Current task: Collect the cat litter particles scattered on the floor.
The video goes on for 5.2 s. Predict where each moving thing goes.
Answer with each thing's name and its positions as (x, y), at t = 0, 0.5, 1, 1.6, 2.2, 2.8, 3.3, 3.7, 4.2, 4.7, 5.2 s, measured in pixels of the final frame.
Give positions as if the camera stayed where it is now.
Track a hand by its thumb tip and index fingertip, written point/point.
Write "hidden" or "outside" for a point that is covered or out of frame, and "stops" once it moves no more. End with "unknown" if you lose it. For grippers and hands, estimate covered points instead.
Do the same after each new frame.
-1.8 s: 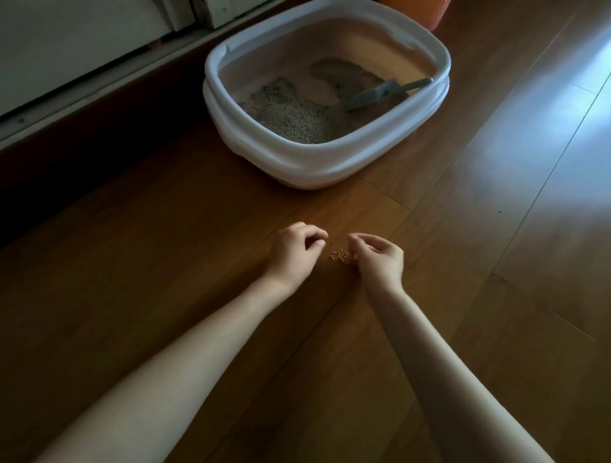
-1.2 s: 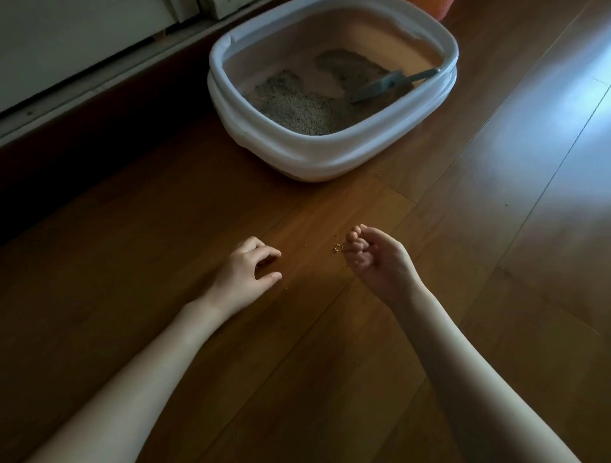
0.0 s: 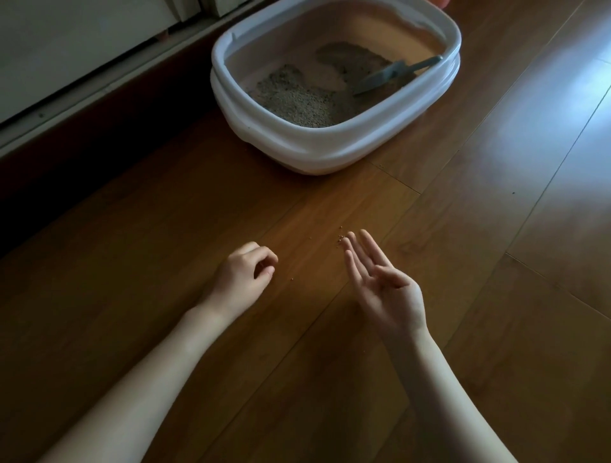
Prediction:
cat litter particles: (342, 239) (342, 239) (342, 239) (342, 239) (384, 270) (408, 273) (403, 272) (396, 260) (402, 265) (401, 265) (408, 266)
left hand: (271, 267)/(276, 260) (294, 285)/(293, 283) (319, 226)/(321, 224) (311, 240)/(310, 236) (384, 245)/(378, 246) (347, 249)/(350, 242) (340, 236)/(350, 240) (392, 239)/(392, 233) (340, 257)/(340, 232) (347, 245)/(341, 249) (354, 217)/(357, 207)
right hand: (367, 270)/(353, 238) (387, 255)/(360, 239) (381, 250)/(354, 236) (388, 249)/(369, 228) (396, 240)/(361, 227) (417, 245)/(393, 224) (410, 244)/(386, 224) (406, 235)/(382, 215) (407, 239)/(387, 220) (407, 240)/(385, 221) (413, 237)/(391, 220)

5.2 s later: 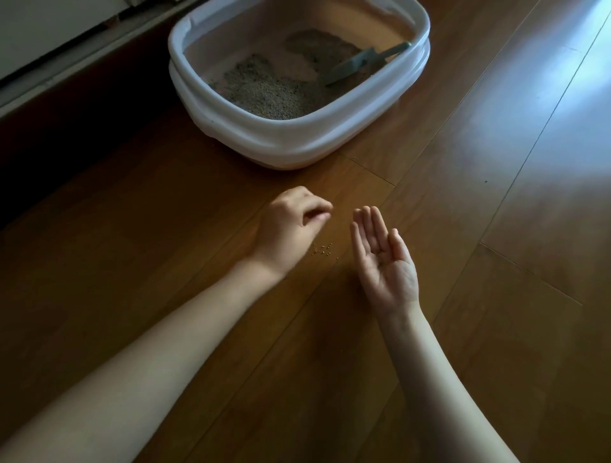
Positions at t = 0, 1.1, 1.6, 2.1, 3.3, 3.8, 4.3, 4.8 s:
cat litter particles: (381, 262) (380, 267) (381, 267) (380, 269) (381, 269) (380, 271) (358, 269) (376, 270)
left hand: (325, 212)/(328, 202) (320, 252)/(329, 260) (305, 286)/(303, 250) (316, 267)/(314, 250) (322, 257)/(327, 235) (318, 267)/(327, 268) (358, 240)/(353, 241) (313, 294)/(302, 251)
right hand: (387, 231)/(365, 214) (387, 237)/(358, 223) (388, 241)/(361, 222) (387, 240)/(358, 222) (384, 240)/(358, 223) (384, 241)/(357, 224) (361, 242)/(342, 233) (380, 242)/(355, 225)

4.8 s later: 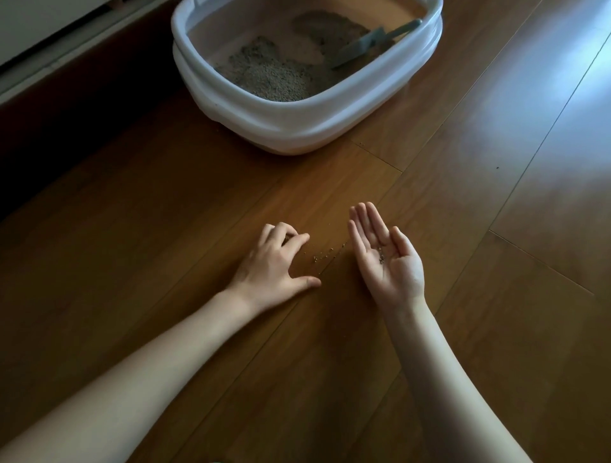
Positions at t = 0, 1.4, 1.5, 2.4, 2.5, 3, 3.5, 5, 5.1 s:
cat litter particles: (381, 257) (392, 256) (395, 259) (393, 256) (393, 256) (394, 257) (393, 259) stops
left hand: (317, 281)/(306, 237) (312, 224)/(313, 215) (294, 249)/(295, 235) (324, 254)/(339, 235) (324, 252)/(345, 238) (330, 264)/(340, 251) (313, 255)/(331, 259) (320, 262)/(328, 258) (318, 261)/(329, 258)
right hand: (386, 228)/(360, 211) (398, 230)/(373, 211) (401, 232)/(376, 212) (400, 230)/(376, 209) (400, 230)/(376, 209) (401, 231)/(377, 209) (400, 234)/(376, 213) (392, 228)/(365, 212) (392, 230)/(365, 212)

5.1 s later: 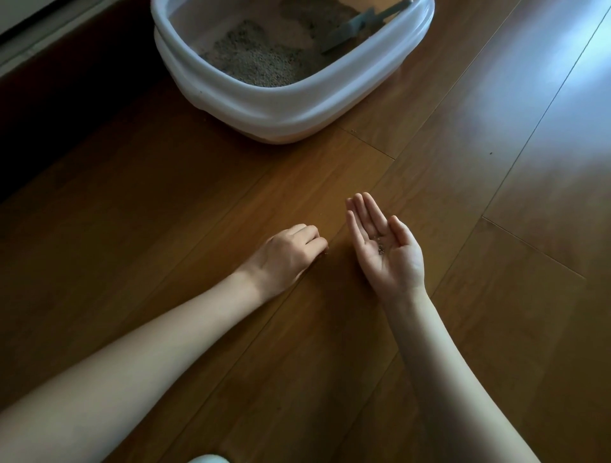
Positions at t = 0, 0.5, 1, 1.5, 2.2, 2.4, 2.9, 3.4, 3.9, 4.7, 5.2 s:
cat litter particles: (381, 248) (376, 250) (389, 250) (389, 249) (373, 249) (394, 250) (389, 252) (372, 245) (398, 229) (408, 239) (409, 241)
left hand: (310, 252)/(321, 249) (309, 231)/(321, 227) (310, 227)/(315, 218) (317, 255)/(318, 252) (348, 217)/(347, 213) (313, 243)/(317, 236) (313, 252)/(314, 253) (335, 204)/(339, 203) (308, 221)/(314, 204) (342, 244)/(351, 236) (317, 251)/(332, 250)
right hand: (384, 218)/(356, 200) (378, 221)/(350, 206) (393, 220)/(367, 202) (392, 221)/(366, 202) (375, 220)/(346, 204) (399, 221)/(375, 202) (392, 223)/(366, 205) (378, 214)/(348, 196) (404, 202)/(380, 181) (412, 207)/(389, 187) (413, 207)/(389, 187)

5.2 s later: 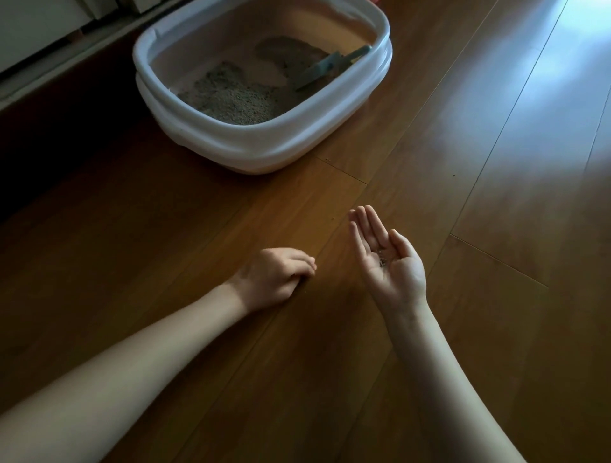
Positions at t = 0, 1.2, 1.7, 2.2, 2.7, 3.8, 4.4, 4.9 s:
cat litter particles: (382, 262) (377, 263) (381, 266) (393, 264) (388, 263) (343, 254) (421, 131) hidden
left hand: (298, 275)/(311, 274) (307, 269)/(300, 272) (322, 261)/(321, 263) (338, 213)/(336, 212) (311, 215)/(312, 218) (349, 227)/(350, 223) (328, 14)/(368, 12) unknown
right hand: (383, 230)/(359, 212) (379, 234)/(355, 216) (382, 234)/(358, 217) (396, 233)/(371, 215) (390, 234)/(366, 217) (340, 226)/(315, 217) (419, 91)/(369, 53) unknown

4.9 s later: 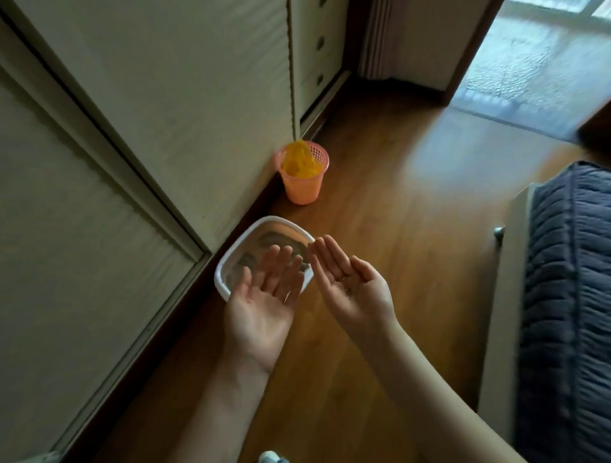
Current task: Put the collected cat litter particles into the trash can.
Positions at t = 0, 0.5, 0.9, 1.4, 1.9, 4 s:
cat litter particles: (347, 284) (462, 222) (499, 55) (456, 27) (362, 39) hidden
left hand: (250, 270)/(282, 250) (189, 174)/(237, 134) outside (323, 12)/(334, 13) (294, 54)/(302, 48) (303, 154)/(295, 153)
right hand: (348, 263)/(320, 248) (459, 178)/(416, 143) (487, 35)/(458, 5) (447, 11)/(422, 5) (355, 36)/(340, 27) (303, 145)/(297, 145)

